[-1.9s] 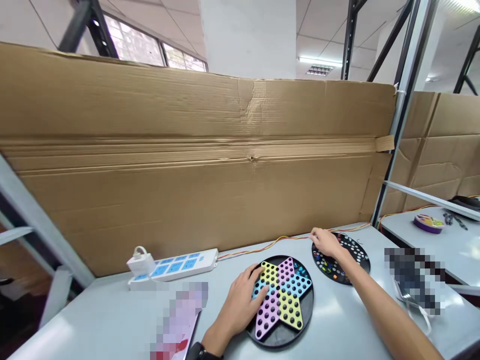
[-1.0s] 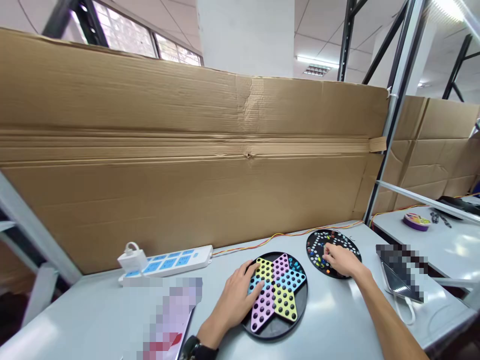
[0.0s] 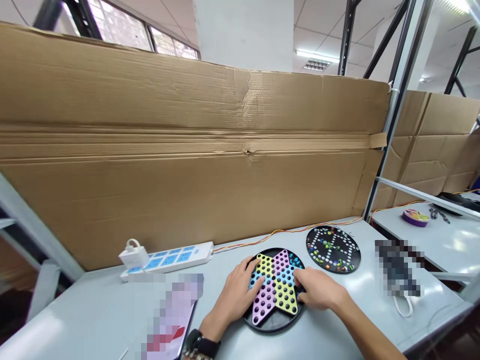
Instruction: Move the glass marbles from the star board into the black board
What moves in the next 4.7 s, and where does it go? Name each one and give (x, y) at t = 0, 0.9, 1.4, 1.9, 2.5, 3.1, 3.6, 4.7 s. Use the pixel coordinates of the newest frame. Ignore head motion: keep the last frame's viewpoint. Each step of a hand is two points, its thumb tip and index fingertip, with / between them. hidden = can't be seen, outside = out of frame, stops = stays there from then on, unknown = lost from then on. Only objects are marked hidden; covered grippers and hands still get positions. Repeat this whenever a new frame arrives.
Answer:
right hand: (305, 295)/(297, 288) (323, 240)/(320, 237) (310, 249)/(308, 248) (306, 251)/(304, 250) (300, 300)/(298, 288) (293, 300)/(283, 288) (265, 317)/(276, 313) (318, 244)/(323, 258)

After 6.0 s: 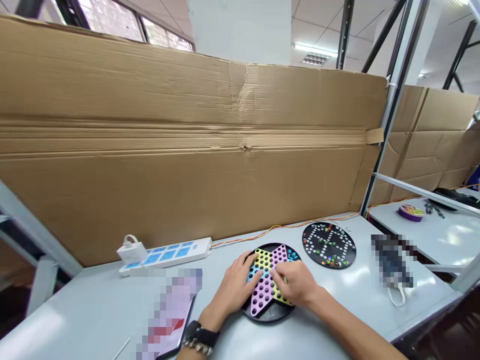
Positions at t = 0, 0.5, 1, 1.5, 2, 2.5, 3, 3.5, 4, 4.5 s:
green glass marbles: (273, 272) (268, 303) (275, 313) stops
right hand: (273, 272)/(280, 281) (262, 295)/(270, 295) (325, 254)/(327, 260) (329, 258)/(326, 260) (281, 294)/(275, 295) (286, 277)/(280, 277) (325, 233)/(323, 227) (329, 233)/(324, 232) (269, 311)/(270, 315) (299, 271)/(296, 267)

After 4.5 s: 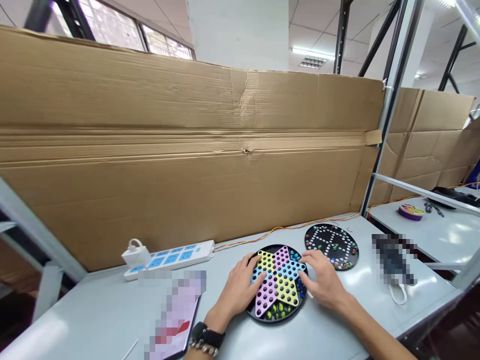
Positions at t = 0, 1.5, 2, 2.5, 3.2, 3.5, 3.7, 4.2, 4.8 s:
right hand: (302, 272)/(298, 267) (348, 237)/(342, 227) (337, 229)/(334, 227) (338, 232)/(335, 232) (271, 250)/(265, 250) (291, 233)/(288, 230) (318, 229)/(319, 223) (314, 232)/(313, 230) (309, 230)/(307, 230)

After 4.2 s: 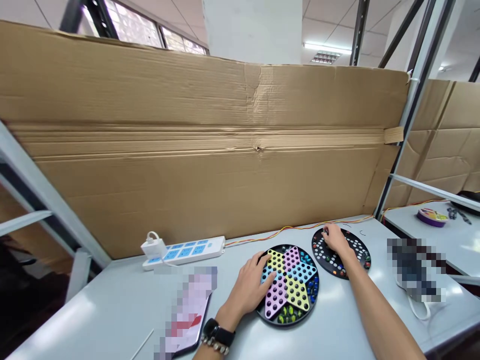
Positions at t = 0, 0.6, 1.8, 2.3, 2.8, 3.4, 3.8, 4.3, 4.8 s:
right hand: (324, 232)/(323, 230) (319, 230)/(317, 230) (326, 227)/(326, 232) (334, 241)/(344, 251) (364, 234)/(361, 242) (364, 257)/(358, 251) (328, 239)/(325, 239) (276, 246)/(274, 249) (280, 246)/(279, 246)

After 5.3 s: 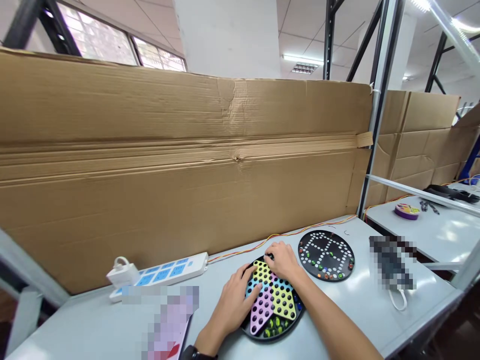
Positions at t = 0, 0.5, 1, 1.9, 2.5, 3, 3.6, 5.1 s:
red glass marbles: hidden hidden hidden (324, 272) (285, 258) (245, 278) hidden (248, 276)
left hand: (257, 283)/(257, 268) (256, 283)/(256, 268) (257, 283)/(258, 268) (258, 283)/(258, 268) (237, 267)/(243, 262) (237, 269)/(243, 262) (246, 275)/(250, 280) (238, 269)/(243, 262)
right hand: (265, 256)/(264, 258) (264, 257)/(262, 253) (340, 250)/(336, 249) (329, 275)/(327, 278) (287, 262)/(286, 265) (246, 280)/(242, 277) (338, 237)/(332, 234) (302, 262)/(297, 263)

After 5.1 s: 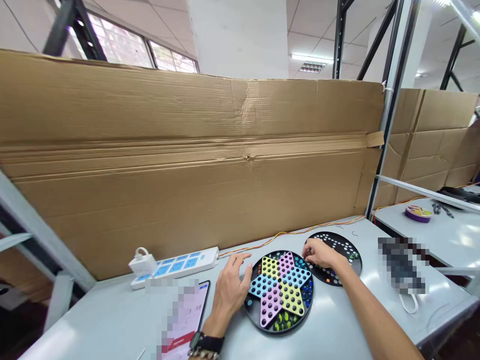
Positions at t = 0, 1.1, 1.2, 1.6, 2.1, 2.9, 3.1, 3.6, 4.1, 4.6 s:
left hand: (248, 264)/(252, 257) (249, 264)/(253, 258) (249, 264)/(253, 258) (249, 264)/(253, 259) (249, 264)/(254, 259) (250, 264)/(255, 258) (240, 264)/(248, 255) (240, 263)/(247, 255) (263, 283)/(263, 266) (261, 272)/(261, 264)
right hand: (309, 260)/(304, 260) (307, 254)/(302, 251) (307, 254)/(303, 253) (307, 251)/(303, 242) (307, 250)/(305, 250) (287, 256)/(282, 255) (256, 275)/(251, 275) (261, 260)/(255, 261) (319, 268)/(316, 261) (299, 258)/(297, 256)

